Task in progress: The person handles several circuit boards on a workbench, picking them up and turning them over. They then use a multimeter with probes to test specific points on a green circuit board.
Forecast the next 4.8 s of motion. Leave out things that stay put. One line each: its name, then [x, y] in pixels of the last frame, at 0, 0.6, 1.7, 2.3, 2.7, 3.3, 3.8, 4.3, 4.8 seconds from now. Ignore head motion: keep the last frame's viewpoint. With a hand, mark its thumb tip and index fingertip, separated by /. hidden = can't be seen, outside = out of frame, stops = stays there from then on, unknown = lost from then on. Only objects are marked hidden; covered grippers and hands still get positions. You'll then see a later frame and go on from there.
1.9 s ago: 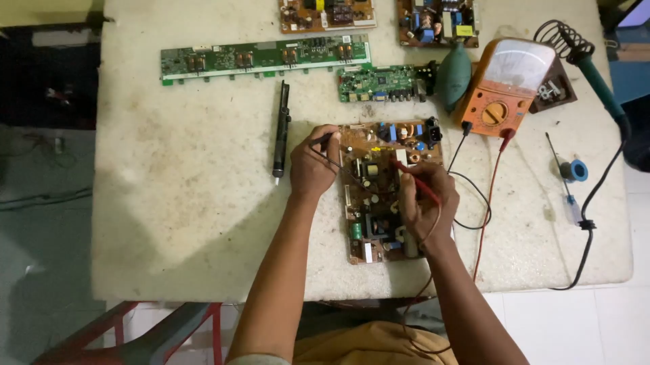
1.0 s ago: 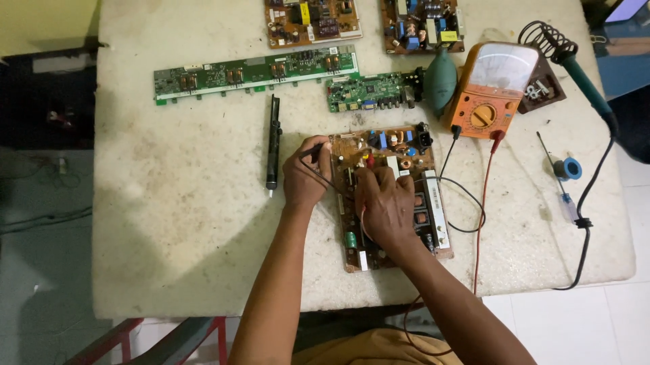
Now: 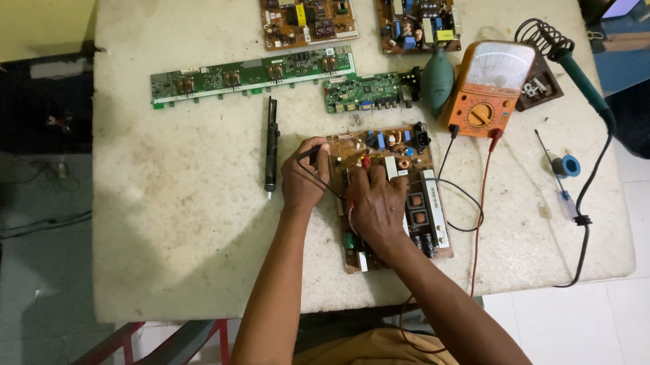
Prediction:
red multimeter probe: [365, 169] [366, 169] [367, 169] [411, 207] [398, 205] [396, 200] [402, 200] [421, 204] [578, 221]
black multimeter probe: [309, 152] [310, 152] [310, 151] [309, 151] [309, 152] [310, 151] [310, 151] [307, 151] [535, 204]
left hand: [324, 144]/[325, 141] [324, 145]/[326, 141] [324, 144]/[326, 140] [325, 144]/[326, 141] [325, 145]/[326, 142] [325, 145]/[327, 142] [329, 145]/[330, 144] [323, 143]/[325, 139] [525, 214]/[528, 207]
right hand: [357, 182]/[357, 177] [358, 189]/[355, 177] [362, 183]/[355, 174] [399, 200]/[399, 195] [391, 200]/[388, 192] [387, 200]/[382, 189] [390, 202]/[382, 189] [403, 199]/[400, 185] [573, 205]/[561, 214]

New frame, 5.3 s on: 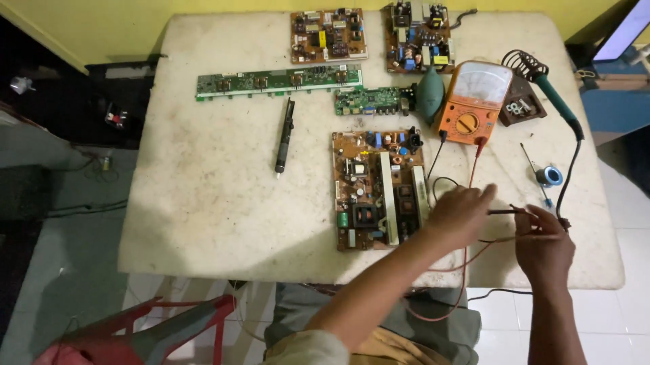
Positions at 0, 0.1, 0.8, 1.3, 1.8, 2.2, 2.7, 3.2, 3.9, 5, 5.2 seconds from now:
large brown power supply board with silver heatsinks: [381, 189] [381, 189] [378, 196] [367, 188] [389, 218] [389, 195] [354, 180] [360, 180] [368, 181] [364, 187] [363, 186]
left hand: [467, 218]/[492, 189] [420, 203]/[447, 181] [351, 171]/[340, 162] [352, 172]/[329, 153] [380, 178]/[336, 134] [391, 204]/[379, 147] [306, 160]/[303, 152] [316, 134]/[320, 154] [333, 138]/[330, 156] [325, 147]/[325, 162] [325, 149]/[326, 164]
right hand: [523, 215]/[526, 210] [527, 242]/[562, 215] [379, 218]/[431, 179] [365, 208]/[431, 164] [404, 220]/[402, 192] [389, 206]/[439, 163] [351, 206]/[417, 171] [358, 206]/[424, 169] [364, 209]/[433, 172] [362, 212]/[427, 173] [364, 212]/[427, 174]

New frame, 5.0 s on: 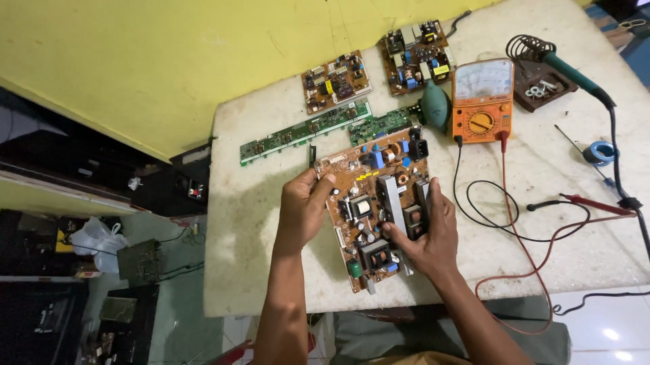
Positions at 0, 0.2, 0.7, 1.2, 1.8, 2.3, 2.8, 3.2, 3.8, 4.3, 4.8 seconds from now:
large brown power supply board with silver heatsinks: [379, 207] [378, 206] [376, 206] [375, 207] [367, 211] [359, 241] [359, 238] [363, 195] [377, 183] stops
left hand: [329, 181]/[333, 193] [329, 182]/[333, 195] [327, 185]/[332, 197] [325, 185]/[329, 199] [315, 197]/[319, 205] [305, 252]/[310, 255] [317, 266]/[320, 269] [325, 233]/[329, 229] [344, 224]/[344, 219] [342, 224]/[342, 218] [343, 229]/[342, 207]
right hand: [384, 230]/[436, 181] [385, 230]/[436, 181] [382, 232]/[433, 180] [382, 231]/[434, 181] [376, 235]/[424, 181] [372, 257]/[376, 194] [415, 218]/[430, 188] [408, 188]/[417, 187] [431, 174]/[434, 174] stops

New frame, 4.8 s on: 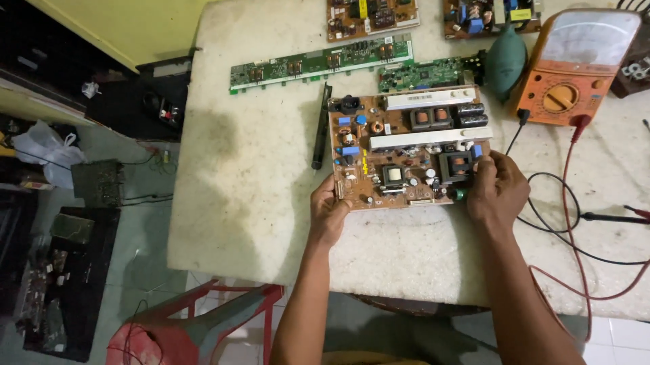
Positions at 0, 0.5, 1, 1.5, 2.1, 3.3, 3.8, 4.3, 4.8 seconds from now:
large brown power supply board with silver heatsinks: [408, 149] [410, 146] [410, 146] [410, 149] [411, 150] [421, 173] [430, 180] [413, 159] [407, 155]
left hand: [355, 202]/[359, 176] [355, 205]/[360, 175] [356, 202]/[361, 167] [357, 201]/[361, 164] [355, 204]/[356, 165] [324, 190]/[328, 190] [333, 186]/[316, 169] [342, 139]/[342, 155] [340, 146]/[343, 159]
right hand: [482, 158]/[479, 151] [482, 158]/[482, 150] [483, 158]/[483, 150] [484, 159]/[482, 151] [484, 159]/[482, 152] [502, 190]/[493, 162] [538, 183]/[523, 169] [505, 136]/[509, 121] [492, 152]/[505, 149]

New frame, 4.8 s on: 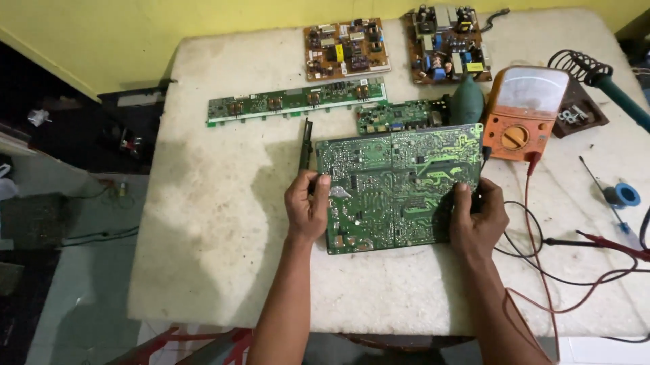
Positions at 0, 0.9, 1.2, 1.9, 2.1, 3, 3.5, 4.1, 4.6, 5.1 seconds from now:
large brown power supply board with silver heatsinks: [398, 189] [402, 188] [403, 188] [393, 182] [406, 188] [408, 183] [408, 183] [400, 182] [366, 79] [210, 47]
small green circuit board with ports: [401, 117] [401, 117] [401, 117] [401, 117] [401, 117] [411, 112] [443, 205] [558, 248] [474, 223] [475, 217]
left hand: [325, 179]/[328, 192] [324, 178]/[328, 190] [325, 179]/[328, 191] [315, 175]/[311, 183] [352, 144]/[356, 145] [393, 107]/[377, 95] [404, 206]/[393, 182] [385, 215]/[387, 197] [302, 79]/[309, 82] [176, 76]/[195, 81]
right hand: [465, 185]/[476, 181] [463, 183]/[471, 179] [464, 183]/[471, 179] [435, 202]/[451, 177] [440, 212]/[456, 191] [440, 207]/[460, 184] [424, 224]/[497, 198] [506, 224]/[510, 221] [494, 214]/[470, 199] [464, 215]/[470, 194]

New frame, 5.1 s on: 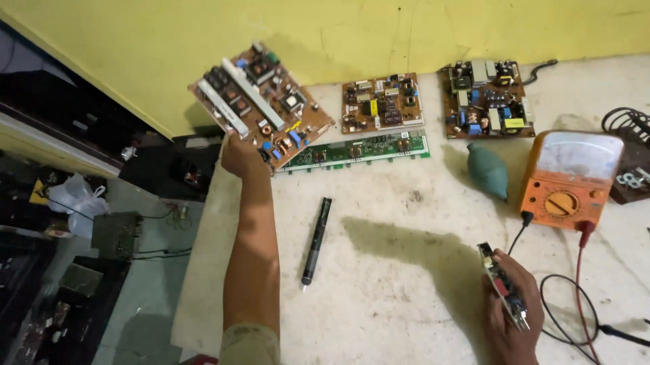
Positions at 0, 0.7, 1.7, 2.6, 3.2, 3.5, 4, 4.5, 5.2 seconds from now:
large brown power supply board with silver heatsinks: [260, 106] [280, 111] [292, 121] stops
small green circuit board with ports: [504, 286] [501, 274] [444, 265] [428, 240] [421, 242] stops
left hand: [231, 132]/[246, 135] [287, 136]/[284, 136] [391, 241]/[382, 215] [388, 255]/[398, 211] [384, 259]/[395, 216] stops
right hand: [492, 281]/[499, 259] [491, 274]/[494, 256] [469, 276]/[471, 253] [468, 274]/[498, 243] [465, 273]/[495, 244] [467, 273]/[495, 243] stops

